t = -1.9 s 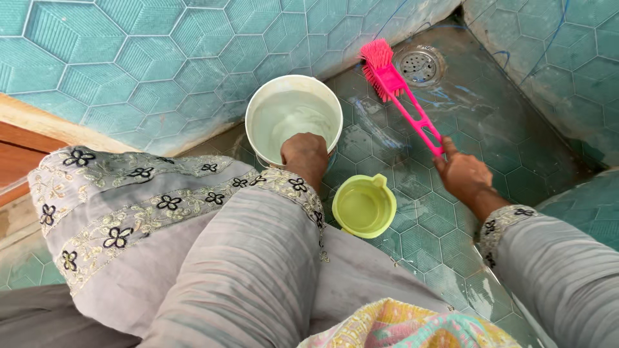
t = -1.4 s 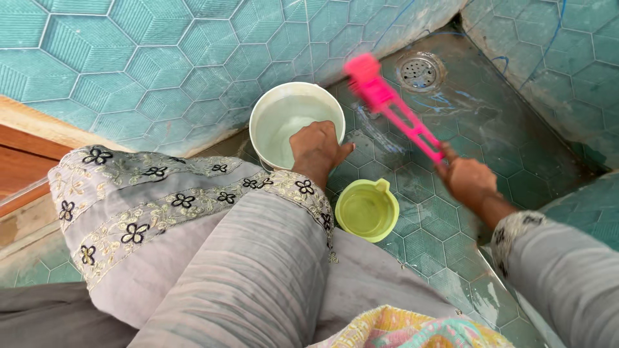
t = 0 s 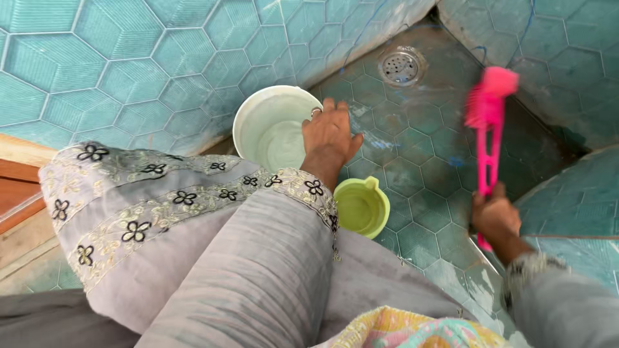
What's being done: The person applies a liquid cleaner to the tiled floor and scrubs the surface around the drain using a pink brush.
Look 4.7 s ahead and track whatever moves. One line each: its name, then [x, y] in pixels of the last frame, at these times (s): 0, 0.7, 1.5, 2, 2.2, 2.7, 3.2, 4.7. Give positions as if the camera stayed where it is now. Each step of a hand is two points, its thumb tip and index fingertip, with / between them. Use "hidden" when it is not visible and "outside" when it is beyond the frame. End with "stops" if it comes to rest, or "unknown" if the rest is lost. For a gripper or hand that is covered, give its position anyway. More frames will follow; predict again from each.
pink long-handled scrub brush: [489, 140] [458, 133] [415, 148] [383, 134] [378, 135] [380, 169] [385, 160] [382, 178]
left hand: [359, 141]/[341, 114] [367, 158]/[359, 128] [368, 164]/[362, 139] [369, 164]/[361, 139] [369, 166]/[364, 139] [370, 167]/[363, 143] [371, 168]/[363, 144] [378, 171]/[372, 148]
right hand: [469, 192]/[489, 184] [465, 187]/[482, 172] [444, 218]/[457, 194] [417, 196]/[426, 171] [424, 196]/[433, 170] [427, 228]/[432, 198] [430, 219]/[438, 190] [427, 239]/[433, 211]

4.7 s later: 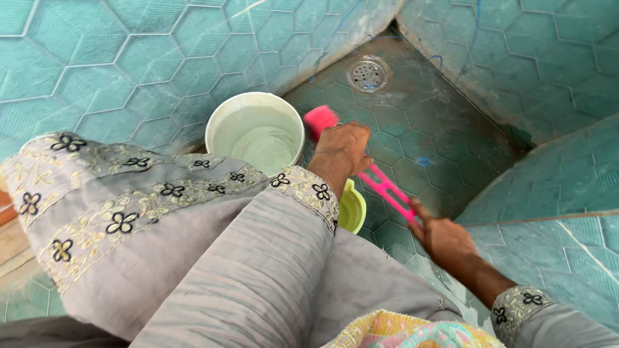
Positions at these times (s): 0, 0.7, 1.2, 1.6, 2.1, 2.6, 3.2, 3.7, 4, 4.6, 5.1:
pink long-handled scrub brush: [369, 171] [461, 160] [455, 143] [424, 69] [434, 98] [434, 123] [463, 139] [432, 71] [393, 70] [415, 64] [346, 105]
left hand: [367, 162]/[360, 140] [368, 160]/[361, 137] [369, 159]/[361, 136] [371, 158]/[369, 135] [371, 157]/[366, 133] [372, 156]/[367, 131] [374, 155]/[370, 131] [375, 155]/[375, 133] [372, 155]/[374, 135] [372, 158]/[373, 137] [371, 159]/[369, 137]
right hand: [414, 227]/[418, 201] [459, 210]/[463, 210] [451, 181]/[457, 169] [433, 111]/[437, 90] [441, 149]/[453, 124] [451, 154]/[447, 156] [459, 187]/[481, 179] [433, 115]/[455, 113] [401, 119]/[415, 108] [430, 108]/[444, 104] [377, 171]/[389, 148]

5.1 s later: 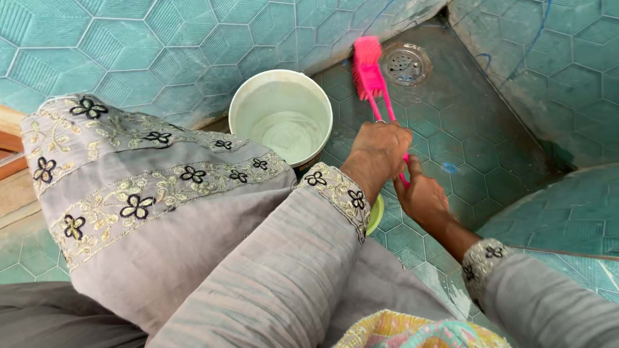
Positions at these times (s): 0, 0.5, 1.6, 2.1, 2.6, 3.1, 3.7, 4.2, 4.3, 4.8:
pink long-handled scrub brush: [380, 104] [389, 106] [390, 111] [405, 113] [393, 112] [401, 110] [440, 89] [416, 100] [439, 91] [483, 73]
right hand: [399, 178]/[415, 157] [405, 183]/[417, 160] [439, 172]/[447, 148] [426, 180]/[437, 161] [437, 158]/[454, 149] [427, 167]/[444, 169] [467, 142]/[487, 145] [460, 144]/[480, 139] [475, 135]/[497, 134] [483, 119]/[506, 118]

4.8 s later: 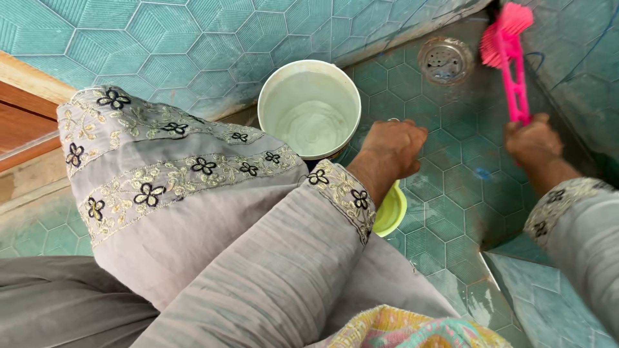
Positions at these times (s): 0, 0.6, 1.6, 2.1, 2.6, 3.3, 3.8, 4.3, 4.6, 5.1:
pink long-handled scrub brush: [513, 72] [483, 64] [512, 61] [528, 103] [523, 93] [462, 60] [454, 60] [490, 53] [464, 81] [492, 71]
right hand: [510, 123]/[537, 121] [488, 116]/[502, 110] [512, 110]/[534, 108] [524, 162]/[550, 150] [530, 152]/[553, 140] [458, 118]/[470, 119] [444, 114]/[450, 120] [475, 92]/[487, 100] [459, 126]/[479, 118] [491, 117]/[513, 114]

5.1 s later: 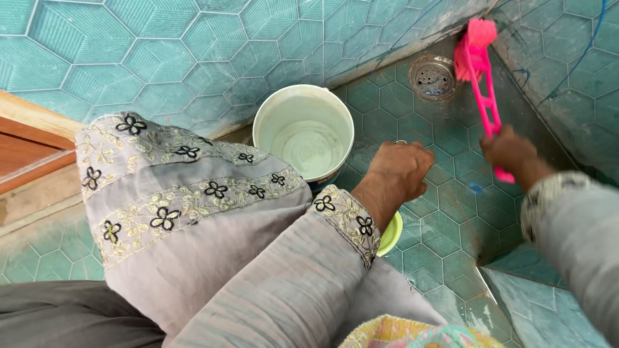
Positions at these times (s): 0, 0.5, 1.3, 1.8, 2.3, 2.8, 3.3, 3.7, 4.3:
pink long-handled scrub brush: [485, 93] [488, 157] [483, 220] [498, 229] [503, 228] [496, 223] [486, 195] [494, 204] [496, 203]
left hand: [420, 187]/[423, 163] [420, 191]/[423, 164] [423, 221]/[427, 196] [419, 222]/[420, 195] [420, 225]/[422, 198] [421, 222]/[425, 194] [423, 221]/[427, 194] [422, 216]/[427, 189] [424, 213]/[429, 187]
right hand: [484, 137]/[505, 134] [454, 196]/[478, 199] [422, 240]/[421, 251] [439, 248]/[434, 263] [440, 238]/[435, 252] [442, 248]/[439, 262] [437, 235]/[436, 252] [438, 234]/[434, 247] [440, 235]/[435, 253]

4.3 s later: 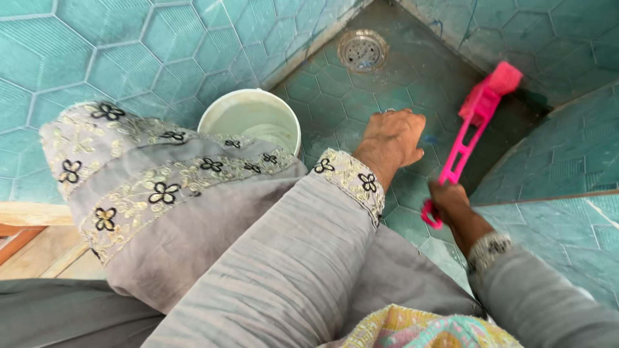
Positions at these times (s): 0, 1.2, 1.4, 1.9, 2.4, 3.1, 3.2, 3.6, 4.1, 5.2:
pink long-handled scrub brush: [470, 135] [442, 54] [436, 34] [478, 75] [487, 67] [426, 13] [422, 18] [488, 70] [540, 109] [510, 120]
left hand: [418, 152]/[415, 128] [416, 147]/[416, 125] [420, 145]/[418, 121] [418, 141]/[417, 118] [422, 141]/[422, 119] [419, 148]/[422, 124] [422, 148]/[422, 124] [421, 144]/[420, 121] [414, 144]/[412, 124] [412, 138]/[413, 126]
right hand: [432, 181]/[433, 198] [450, 91]/[463, 94] [464, 63]/[491, 46] [534, 97]/[547, 88] [538, 95]/[557, 83] [446, 39]/[469, 28] [451, 42]/[474, 32] [541, 94]/[561, 80] [598, 97]/outside [548, 158]/[548, 154]

